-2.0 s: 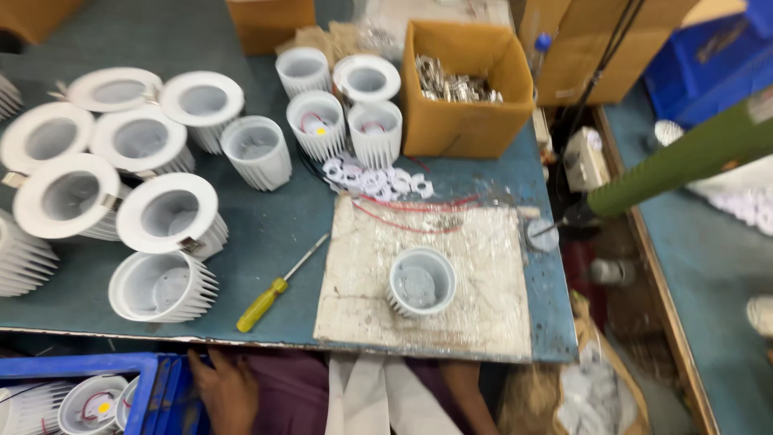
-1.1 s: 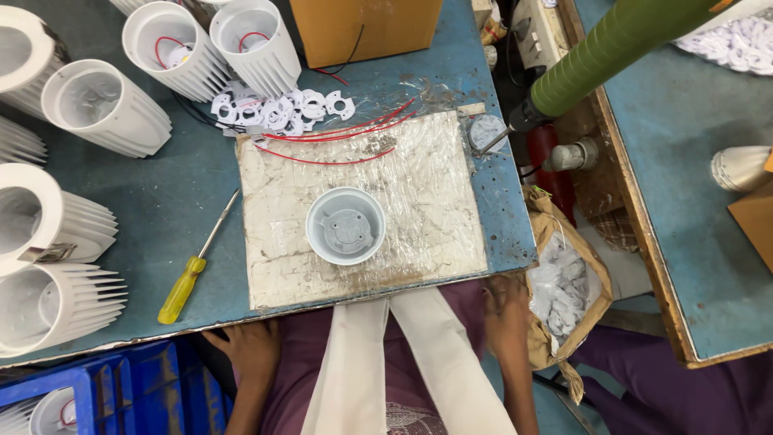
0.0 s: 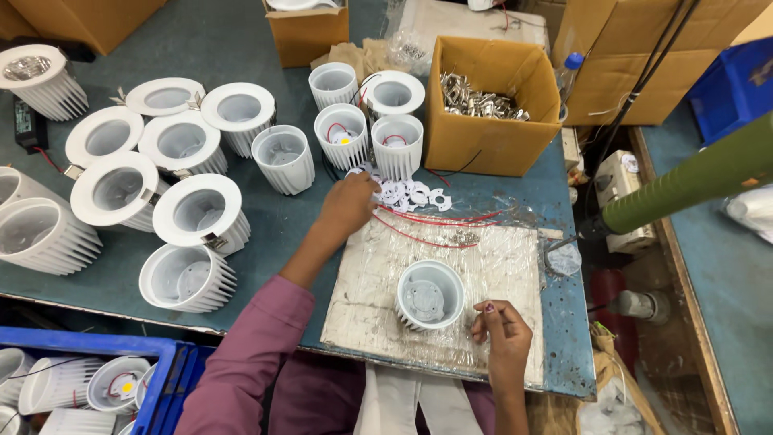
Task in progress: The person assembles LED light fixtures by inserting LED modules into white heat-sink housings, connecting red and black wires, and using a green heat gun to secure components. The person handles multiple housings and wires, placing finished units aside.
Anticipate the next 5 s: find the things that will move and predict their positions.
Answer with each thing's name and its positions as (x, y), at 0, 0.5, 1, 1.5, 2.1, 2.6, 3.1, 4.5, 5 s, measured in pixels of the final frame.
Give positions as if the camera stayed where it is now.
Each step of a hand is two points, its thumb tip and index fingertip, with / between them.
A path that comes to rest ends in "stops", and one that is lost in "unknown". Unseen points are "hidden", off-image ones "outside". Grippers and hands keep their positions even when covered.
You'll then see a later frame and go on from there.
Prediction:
LED chip with red and black wires: hidden hidden hidden (492, 394) (495, 362) (494, 359) (496, 360) (495, 360) (504, 348)
thin paste applicator stick: hidden hidden hidden hidden (564, 262) (562, 262) (570, 268) (572, 273) (580, 273)
left hand: (375, 205)/(376, 196) (377, 195)/(376, 181) (460, 397)/(469, 362) (481, 390)/(486, 390) (490, 360)/(487, 364) (489, 357)/(485, 363) (490, 358)/(485, 362) (490, 359)/(488, 363) (494, 345)/(494, 352)
right hand: (488, 306)/(476, 308) (486, 303)/(472, 306) (501, 403)/(522, 379) (534, 362)/(534, 354) (571, 267)/(571, 262) (569, 266)/(569, 264) (584, 271)/(580, 268) (583, 276)/(577, 274) (596, 281)/(599, 279)

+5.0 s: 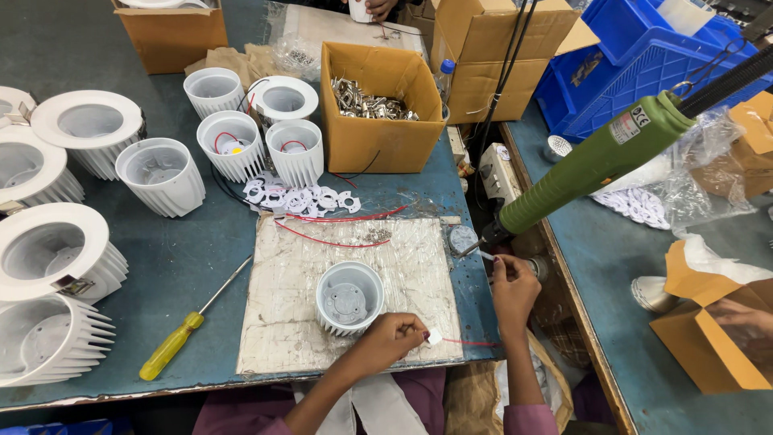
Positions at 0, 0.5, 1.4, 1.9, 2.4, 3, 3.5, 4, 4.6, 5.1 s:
LED chip with red and black wires: (434, 337) (442, 304) (439, 307) stops
thin paste applicator stick: (486, 255) (469, 300) (445, 317) (458, 319) (452, 317) (452, 318) (458, 315) (452, 322) (455, 323) (477, 256)
left hand: (425, 337)/(425, 343) (434, 312)/(438, 310) (429, 315)/(435, 311) (430, 315)/(436, 314) stops
right hand: (498, 259)/(500, 257) (488, 311)/(482, 306) (449, 337)/(451, 328) (468, 335)/(469, 325) (459, 335)/(458, 324) (460, 332)/(461, 321) (469, 327)/(469, 317) (457, 342)/(460, 333) (462, 338)/(464, 330) (482, 258)/(482, 246)

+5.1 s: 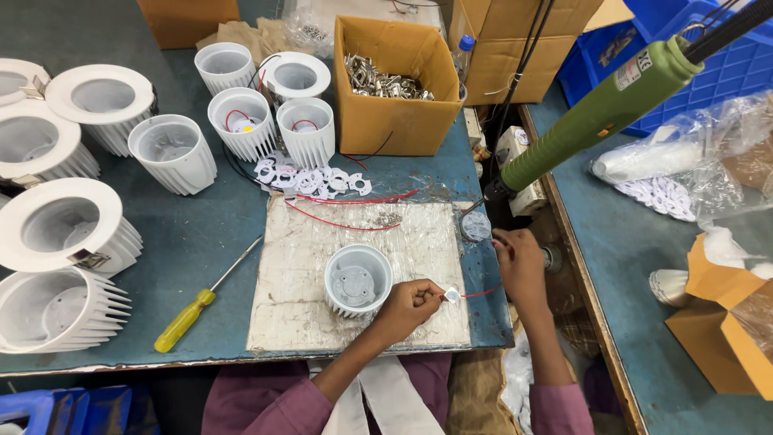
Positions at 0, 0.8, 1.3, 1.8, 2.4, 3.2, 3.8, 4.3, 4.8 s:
LED chip with red and black wires: (452, 295) (383, 282) (360, 281) (372, 283) (366, 288) (365, 295) stops
left hand: (440, 300)/(443, 302) (353, 292)/(372, 278) (337, 283)/(339, 281) (355, 281)/(356, 270) (354, 262)/(352, 255) (315, 183)/(311, 171) (368, 287)/(386, 274) (360, 284)/(364, 278) (360, 283)/(363, 277)
right hand: (495, 243)/(496, 231) (415, 299)/(386, 277) (397, 296)/(363, 282) (394, 303)/(368, 295) (382, 299)/(375, 293) (560, 278)/(563, 280) (429, 284)/(432, 283) stops

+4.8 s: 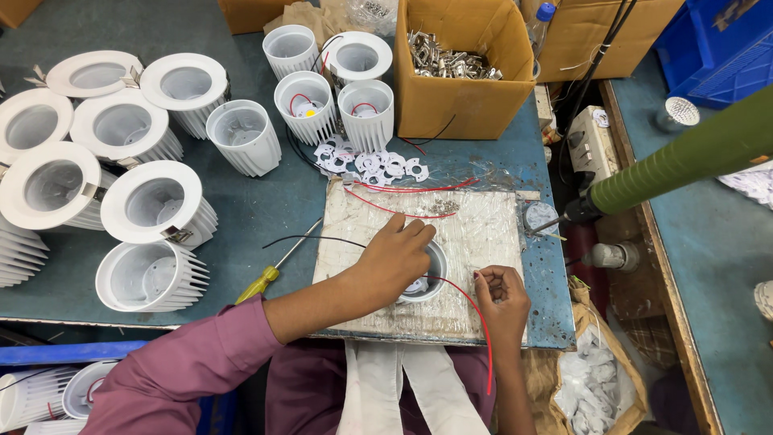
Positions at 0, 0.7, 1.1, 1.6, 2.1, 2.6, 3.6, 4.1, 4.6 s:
white finned heat-sink housing: (425, 277) (425, 277) (419, 278) (411, 283) stops
left hand: (407, 269)/(411, 263) (408, 270)/(407, 268) (410, 274)/(411, 264) (394, 292)/(399, 274) (389, 294)/(390, 282) (388, 290)/(389, 277) (391, 291)/(394, 275) stops
right hand: (477, 275)/(481, 274) (469, 278)/(475, 273) (390, 308)/(416, 251) (394, 320)/(406, 258) (437, 233)/(430, 218) (420, 212)/(423, 206) (511, 221)/(509, 215) (528, 232)/(533, 227) (517, 249)/(521, 243)

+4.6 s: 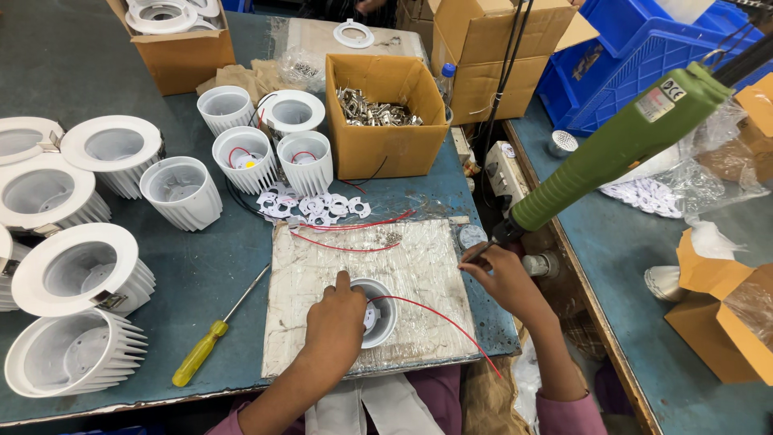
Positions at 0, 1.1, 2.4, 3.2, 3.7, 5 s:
green electric screwdriver: (610, 151) (623, 222) (502, 221) (490, 236) (488, 248) (461, 246)
left hand: (353, 329)/(352, 304) (349, 323)/(354, 307) (358, 317)/(359, 309) stops
right hand: (462, 268)/(464, 262) (693, 226)/(602, 211) (519, 265)/(435, 238) (499, 282)/(420, 251) (493, 305)/(416, 260) (469, 310)/(402, 261)

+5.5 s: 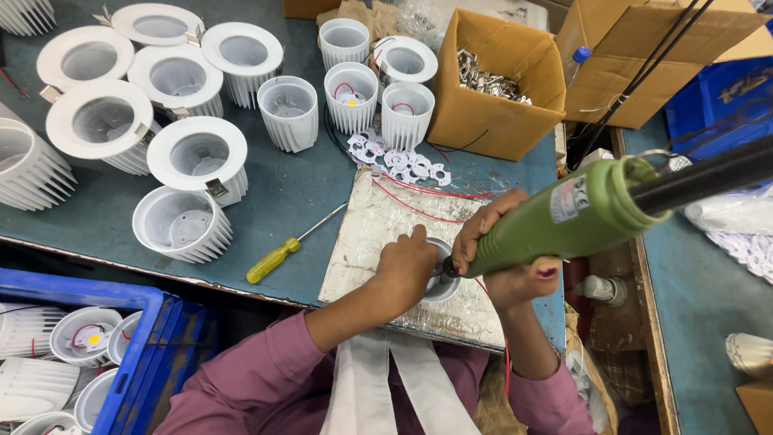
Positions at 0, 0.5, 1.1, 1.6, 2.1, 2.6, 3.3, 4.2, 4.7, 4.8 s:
LED chip with red and black wires: hidden hidden (436, 292) (438, 276) (438, 276) (438, 276) (438, 276) (438, 276) (428, 275) (428, 271)
white plastic LED holder ring: hidden hidden (436, 294) (439, 278) (439, 278) (439, 278) (439, 278) (439, 278) (428, 275) (428, 271)
green electric screwdriver: (553, 224) (570, 224) (638, 209) (746, 263) (704, 293) (689, 262) (682, 249) (687, 229) (673, 222) (672, 222)
left hand: (420, 273)/(422, 265) (417, 274)/(421, 266) (417, 279)/(420, 264) (439, 200)/(434, 194) (425, 204)/(427, 204) (432, 238)/(446, 235) (433, 279)/(435, 255) (438, 373)/(406, 309) (434, 307)/(392, 233) (421, 306)/(389, 225)
right hand: (563, 264)/(492, 222) (585, 271)/(518, 214) (668, 257)/(565, 206) outside/(699, 262) outside/(687, 277) outside/(695, 238) outside/(663, 234) outside/(640, 227) outside/(627, 219) outside/(631, 221)

